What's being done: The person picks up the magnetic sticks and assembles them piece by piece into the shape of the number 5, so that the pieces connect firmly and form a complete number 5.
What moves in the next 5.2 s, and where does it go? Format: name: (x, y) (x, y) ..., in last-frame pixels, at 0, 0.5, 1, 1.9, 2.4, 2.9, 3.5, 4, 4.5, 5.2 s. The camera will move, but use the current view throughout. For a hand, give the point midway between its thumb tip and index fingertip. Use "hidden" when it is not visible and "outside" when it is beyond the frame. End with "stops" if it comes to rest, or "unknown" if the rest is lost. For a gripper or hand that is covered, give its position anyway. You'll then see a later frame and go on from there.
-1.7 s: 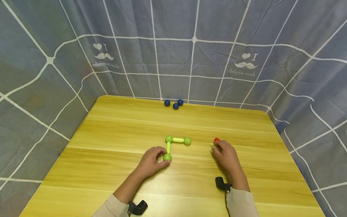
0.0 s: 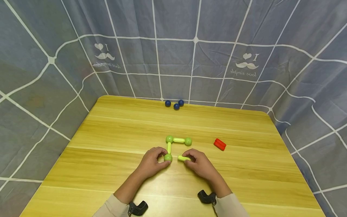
right hand: (182, 160) (178, 161) (177, 160) (177, 160) (177, 161) (177, 160) (183, 152) (187, 132) (184, 115) (174, 107)

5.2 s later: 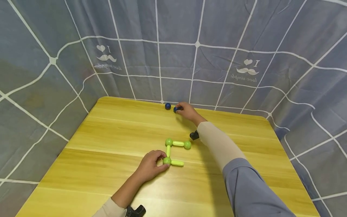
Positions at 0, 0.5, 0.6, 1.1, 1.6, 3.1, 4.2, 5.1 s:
blue magnetic ball: (176, 110) (176, 111) (177, 111) (178, 113) (183, 116) (193, 158) (189, 164) (189, 164)
right hand: (174, 110) (173, 111) (173, 112) (174, 114) (180, 116) (189, 160) (195, 156) (215, 151)

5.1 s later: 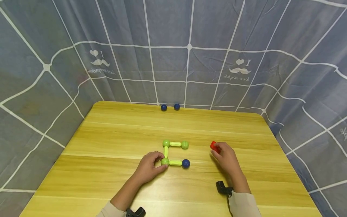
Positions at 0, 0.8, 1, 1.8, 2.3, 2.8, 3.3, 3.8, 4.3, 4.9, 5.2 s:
green magnetic ball-and-stick assembly: (166, 151) (166, 151) (166, 151) (166, 148) (166, 140) (168, 133) (170, 131) stops
lime green magnetic stick: (176, 163) (176, 163) (176, 163) (176, 158) (175, 150) (177, 142) stops
blue magnetic ball: (186, 163) (186, 163) (186, 163) (186, 158) (185, 150) (186, 142) stops
red magnetic stick: (214, 148) (212, 151) (210, 152) (206, 151) (200, 153) (194, 154) (190, 151) stops
left hand: (164, 164) (164, 164) (164, 164) (164, 160) (165, 150) (167, 142) stops
right hand: (211, 150) (209, 151) (208, 153) (204, 152) (198, 153) (193, 153) (188, 150) (187, 149) (187, 149) (191, 142) (188, 140)

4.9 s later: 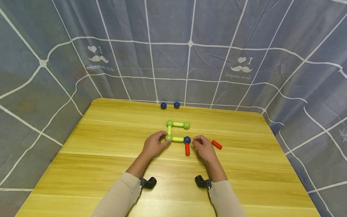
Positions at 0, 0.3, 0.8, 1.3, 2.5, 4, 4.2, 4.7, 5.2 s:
blue magnetic ball: (163, 106) (163, 106) (163, 106) (163, 106) (163, 106) (166, 108) (167, 109) (167, 110) (161, 115)
left hand: (168, 139) (168, 139) (168, 139) (168, 139) (158, 115) (163, 108) (164, 109) (165, 110) (159, 114)

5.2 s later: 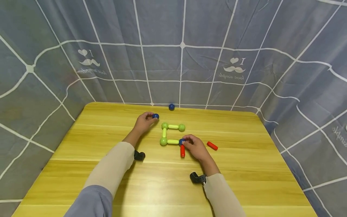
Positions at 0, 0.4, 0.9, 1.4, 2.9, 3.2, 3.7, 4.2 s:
blue magnetic ball: (156, 117) (153, 120) (153, 128) (157, 141) (181, 162) stops
left hand: (154, 116) (151, 120) (152, 129) (156, 142) (180, 164) stops

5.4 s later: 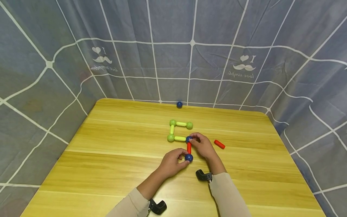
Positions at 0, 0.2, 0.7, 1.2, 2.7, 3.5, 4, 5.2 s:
red magnetic stick: (220, 144) (220, 144) (220, 144) (220, 144) (220, 144) (220, 143) (214, 141) (182, 150)
left hand: (187, 159) (185, 157) (168, 142) (170, 137) stops
right hand: (188, 139) (188, 139) (188, 139) (188, 139) (225, 137) (217, 144) (211, 142) (179, 152)

